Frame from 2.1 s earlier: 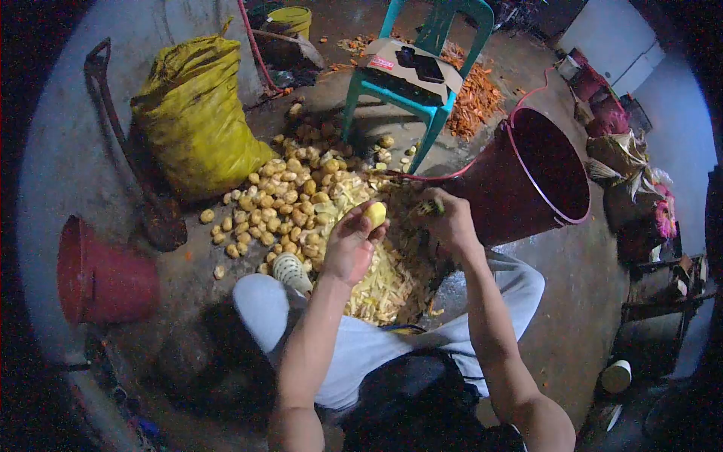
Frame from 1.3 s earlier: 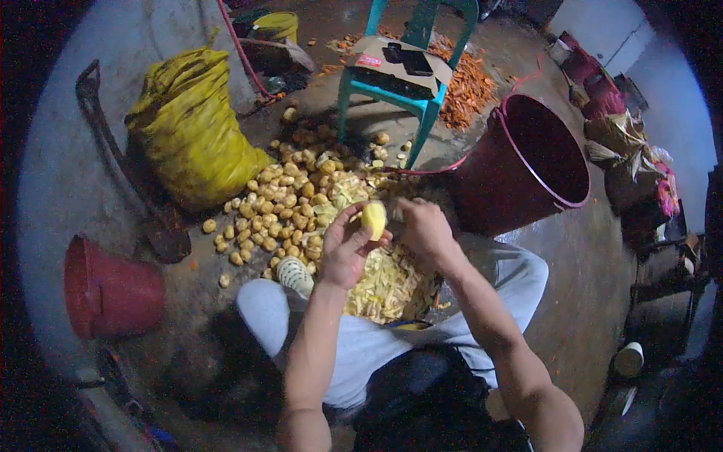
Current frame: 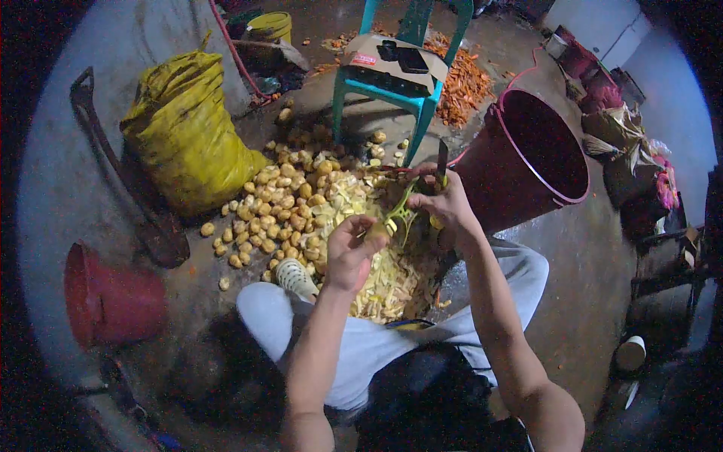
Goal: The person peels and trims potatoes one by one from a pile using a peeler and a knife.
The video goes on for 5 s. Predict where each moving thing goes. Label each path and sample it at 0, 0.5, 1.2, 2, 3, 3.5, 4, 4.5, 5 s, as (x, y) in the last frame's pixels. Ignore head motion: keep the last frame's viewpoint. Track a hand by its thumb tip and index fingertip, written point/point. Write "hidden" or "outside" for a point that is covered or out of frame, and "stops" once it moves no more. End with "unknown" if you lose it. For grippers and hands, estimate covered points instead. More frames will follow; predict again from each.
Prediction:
small peeled potato: (378, 232) (386, 238) (369, 225) (374, 235) (375, 241) (369, 238) (365, 239) (366, 236) (361, 224)
green Y-shaped peeler: (402, 211) (406, 214) (406, 210) (397, 226) (390, 229) (388, 229) (392, 231) (391, 236) (405, 199)
left hand: (379, 240)/(370, 220) (391, 249)/(381, 226) (356, 222)/(360, 208) (385, 258)/(374, 220) (376, 266)/(370, 221) (363, 260)/(357, 216) (359, 260)/(359, 219) (359, 259)/(360, 220) (343, 242)/(356, 211)
right hand: (405, 205)/(411, 180) (414, 197)/(421, 176) (415, 194)/(422, 178) (414, 204)/(407, 182) (400, 200)/(400, 184) (403, 195)/(402, 181) (414, 206)/(404, 179) (410, 199)/(409, 185) (427, 172)/(430, 166)

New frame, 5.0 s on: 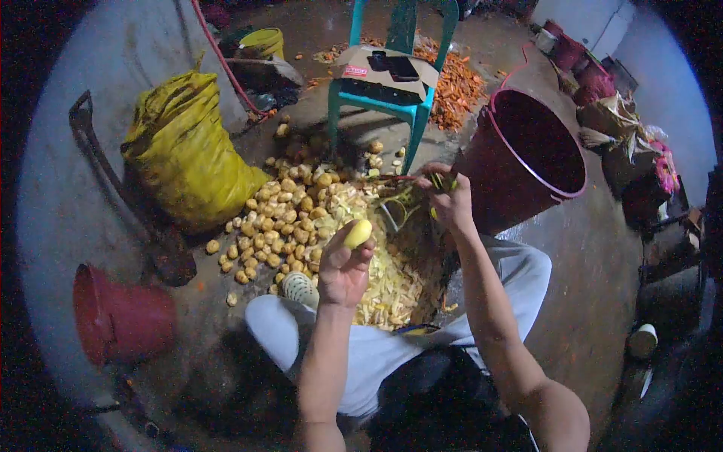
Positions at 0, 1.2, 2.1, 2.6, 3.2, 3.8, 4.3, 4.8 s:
small peeled potato: (358, 234) (374, 252) (373, 244) (358, 237) (518, 164) hidden hidden hidden
green Y-shaped peeler: (401, 207) (409, 214) (406, 209) (413, 223) (426, 279) (396, 297) (396, 312) (384, 307)
knife with yellow-green handle: (441, 183) (455, 167) (446, 189) (448, 207) hidden hidden hidden hidden
left hand: (342, 251)/(353, 222) (368, 265)/(371, 240) (369, 258)/(366, 235) (339, 235)/(362, 232) (498, 172)/(505, 172) (331, 270)/(332, 274) (297, 245)/(294, 246) (302, 212)/(294, 205)
right hand: (420, 178)/(423, 173) (419, 190)/(420, 179) (425, 198)/(423, 185) (425, 206)/(429, 201) (427, 270)/(435, 265) (403, 282)/(408, 279) (398, 297)/(404, 291) (392, 291)/(394, 288)

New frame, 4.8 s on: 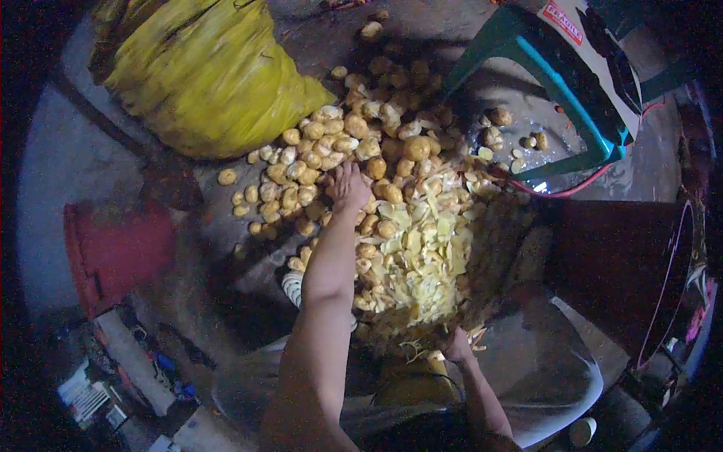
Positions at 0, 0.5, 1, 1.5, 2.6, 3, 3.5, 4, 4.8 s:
large potato: hidden hidden hidden hidden (470, 371) (466, 432) outside outside outside
green Y-shaped peeler: (419, 350) (420, 344) (419, 336) (414, 333) (461, 379) (456, 408) (447, 449) (450, 442) (455, 429)
knife with yellow-green handle: hidden hidden hidden hidden (472, 371) (465, 446) (472, 444) (467, 404) (474, 423)
left hand: (365, 181)/(355, 163) (372, 164)/(364, 155) (385, 106)/(369, 97) (394, 140)/(380, 123) (469, 411)/(475, 323) (452, 442)/(462, 427) outside/(442, 450) outside outside/(434, 445)
right hand: (436, 337)/(440, 330) (438, 335)/(440, 329) (434, 328)/(440, 320) (430, 327)/(437, 319) (450, 387)/(469, 364) (480, 446)/(489, 443) (454, 451)/(474, 440) (452, 414)/(471, 400) (467, 428)/(486, 422)

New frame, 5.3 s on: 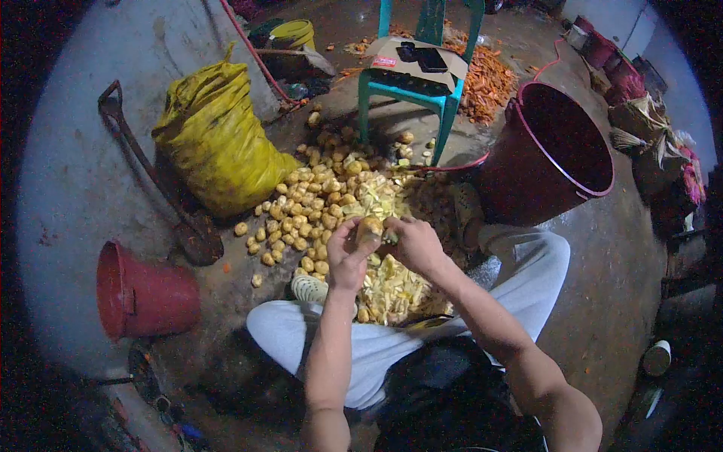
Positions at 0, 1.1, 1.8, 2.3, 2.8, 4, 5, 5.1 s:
large potato: (369, 231) (365, 231) (369, 235) (358, 230) (355, 240) (362, 239) (365, 237) (358, 234)
knife with yellow-green handle: (386, 236) (391, 235) (392, 230) (372, 246) (381, 242) (398, 233) stops
left hand: (373, 243)/(361, 216) (369, 247)/(351, 218) (366, 252)/(354, 218) (365, 247)/(343, 219) (362, 258)/(345, 224) (368, 257)/(352, 221) (370, 260)/(357, 222) (366, 253)/(352, 216)
right hand: (387, 249)/(388, 226) (387, 260)/(394, 240) (389, 256)/(394, 233) (386, 253)/(381, 231) (388, 259)/(386, 238) (392, 264)/(397, 242) (388, 259)/(390, 239) (391, 262)/(396, 243)

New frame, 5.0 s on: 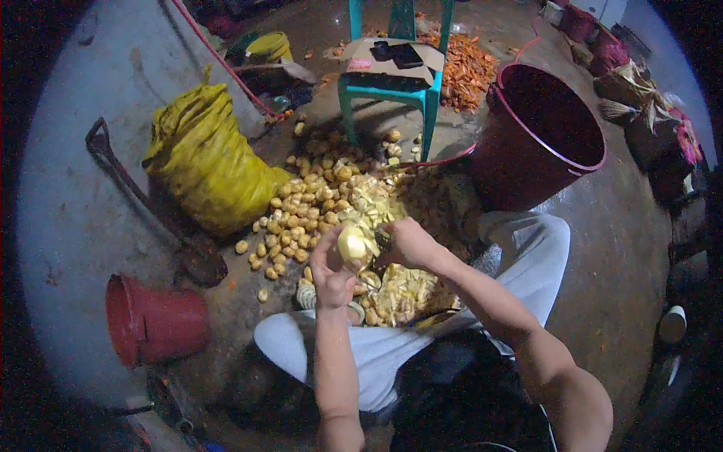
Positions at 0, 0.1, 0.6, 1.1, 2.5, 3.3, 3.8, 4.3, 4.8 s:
large potato: (352, 244) (346, 241) (344, 244) (344, 244) (346, 241) (361, 246) (367, 252) stops
green Y-shaped peeler: (382, 251) (384, 253) (380, 248) (381, 254) (379, 247) (386, 233) (388, 203) (387, 223) (385, 234)
knife with yellow-green handle: (382, 234) (387, 237) (383, 233) (384, 239) (381, 233) (415, 177) (424, 156) (423, 177) (417, 180)
left hand: (360, 266)/(344, 230) (354, 260)/(338, 224) (352, 258)/(329, 226) (350, 265)/(332, 229) (346, 259)/(330, 228) (362, 263)/(354, 229) (362, 268)/(361, 234) stops
right hand: (382, 261)/(382, 242) (385, 264)/(388, 245) (379, 260)/(380, 240) (384, 265)/(385, 248) (382, 257)/(379, 235) (393, 225)/(397, 195) (399, 198)/(408, 173) (395, 214)/(398, 182) (393, 227)/(392, 188)

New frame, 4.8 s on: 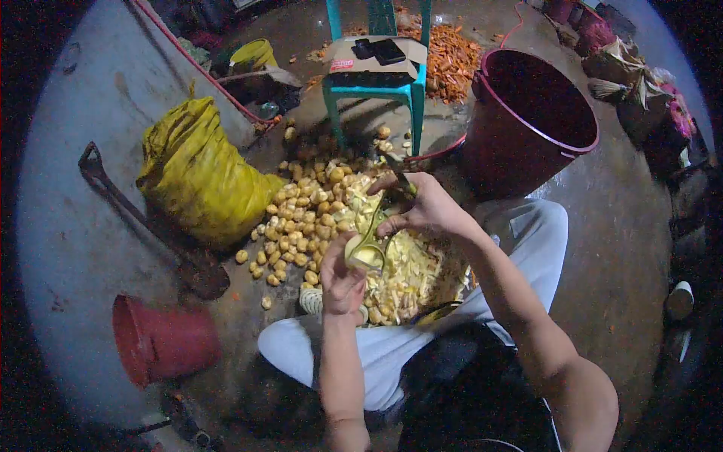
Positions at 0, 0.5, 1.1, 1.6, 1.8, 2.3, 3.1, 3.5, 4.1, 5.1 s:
large potato: (361, 253) (354, 255) (357, 252) (357, 253) (361, 257) (352, 260) (355, 260) (347, 258) (338, 216) (364, 213)
green Y-shaped peeler: (373, 235) (384, 211) (379, 225) (368, 233) (368, 235) (376, 214) (364, 238) (368, 212) (372, 205) (430, 142)
knife with yellow-green handle: (401, 177) (411, 155) (410, 167) (396, 169) (392, 172) (410, 148) (395, 170) (409, 146) (410, 148) (436, 134)
left hand: (357, 270)/(354, 235) (348, 269)/(347, 234) (352, 270)/(351, 237) (355, 270)/(348, 236) (359, 276)/(353, 235) (345, 281)/(344, 238) (347, 280)/(333, 241) (344, 284)/(334, 241) (335, 261)/(328, 232) (367, 215)/(360, 207)
right hand: (380, 228)/(377, 188) (387, 209)/(382, 174) (382, 224)/(381, 186) (374, 228)/(371, 185) (373, 231)/(371, 188) (382, 204)/(383, 169) (370, 231)/(369, 189) (378, 200)/(383, 168) (381, 198)/(386, 168) (446, 140)/(434, 128)

